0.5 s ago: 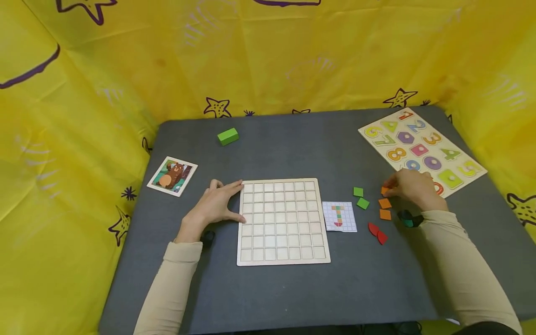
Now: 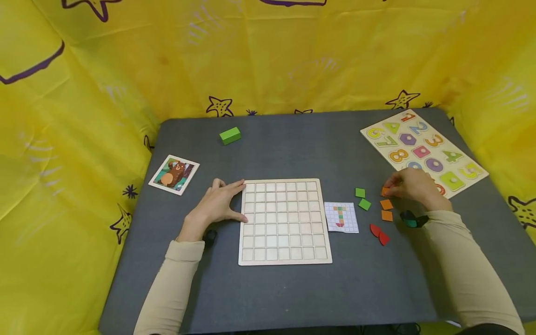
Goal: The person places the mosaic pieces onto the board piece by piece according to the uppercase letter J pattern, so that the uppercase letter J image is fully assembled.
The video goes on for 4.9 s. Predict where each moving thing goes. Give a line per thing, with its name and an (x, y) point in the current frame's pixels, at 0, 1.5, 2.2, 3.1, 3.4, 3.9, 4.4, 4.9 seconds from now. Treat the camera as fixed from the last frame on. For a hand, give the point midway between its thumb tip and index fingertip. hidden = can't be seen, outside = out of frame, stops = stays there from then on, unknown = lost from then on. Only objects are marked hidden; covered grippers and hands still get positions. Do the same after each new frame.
orange square tile: (385, 192) (271, 196) stops
green square tile: (360, 193) (360, 193) (359, 194) (327, 190) (290, 191) (281, 196) stops
right hand: (383, 192) (269, 194) (347, 193) (328, 190) (290, 192) (279, 197) (279, 197) (319, 189)

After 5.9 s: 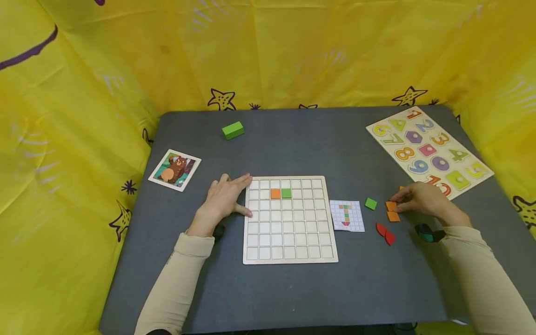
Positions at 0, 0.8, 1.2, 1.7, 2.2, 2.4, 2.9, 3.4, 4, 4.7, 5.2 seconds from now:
orange square tile: (391, 206) (305, 192) (298, 194) stops
orange square tile: (393, 216) (393, 216) (393, 216) (393, 216) (393, 216) (393, 216) (393, 216) (393, 216) (392, 218) (331, 195) (291, 203)
right hand: (392, 208) (307, 191) (296, 193) (295, 193) (292, 193) (293, 192) (352, 195) (371, 207) (392, 220) (332, 195) (291, 202)

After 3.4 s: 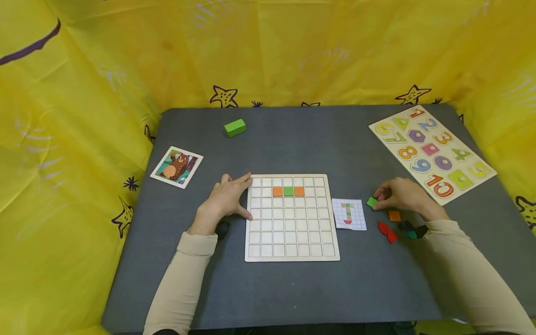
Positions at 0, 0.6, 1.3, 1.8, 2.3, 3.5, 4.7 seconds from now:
orange square tile: (394, 216) (394, 217) (333, 193) (294, 201) (288, 203) stops
green square tile: (372, 202) (372, 202) (372, 202) (372, 202) (372, 202) hidden (350, 193)
right hand: (373, 206) (394, 219) (334, 193) (293, 200) (286, 202) (337, 200) (351, 195)

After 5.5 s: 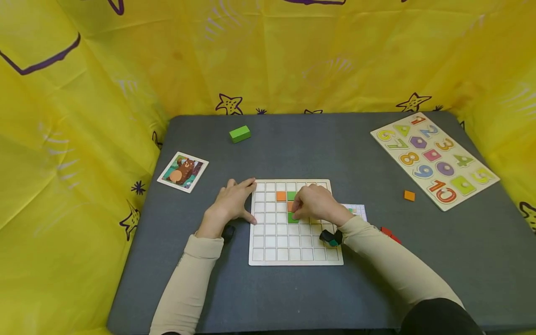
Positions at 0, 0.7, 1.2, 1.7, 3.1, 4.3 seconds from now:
orange square tile: (409, 195) (409, 195) (409, 195) hidden (388, 194) (293, 227)
right hand: (291, 219) (300, 213) (346, 205) (383, 204) (388, 193) (290, 227)

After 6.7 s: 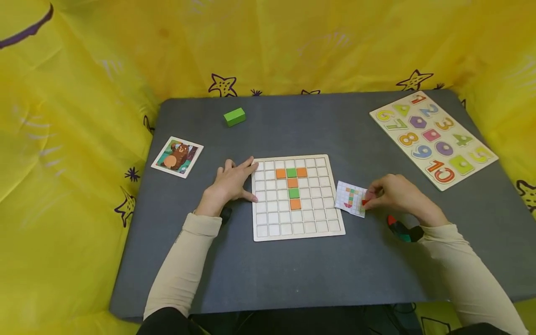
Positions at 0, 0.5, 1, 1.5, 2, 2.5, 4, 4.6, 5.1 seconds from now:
red quarter-circle tile: (365, 202) (297, 211) (285, 216) stops
red quarter-circle tile: (391, 221) (391, 221) (391, 221) (391, 221) (391, 221) (391, 221) (372, 212) (312, 210) (302, 215)
right hand: (364, 207) (295, 213) (282, 219) (282, 218) (319, 204) (356, 196) (367, 212) (308, 209) (298, 216)

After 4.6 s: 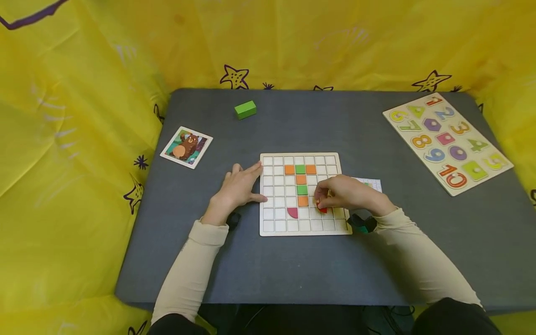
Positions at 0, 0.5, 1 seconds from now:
red quarter-circle tile: (322, 207) (311, 212) (303, 212)
right hand: (316, 206) (306, 213) (300, 216)

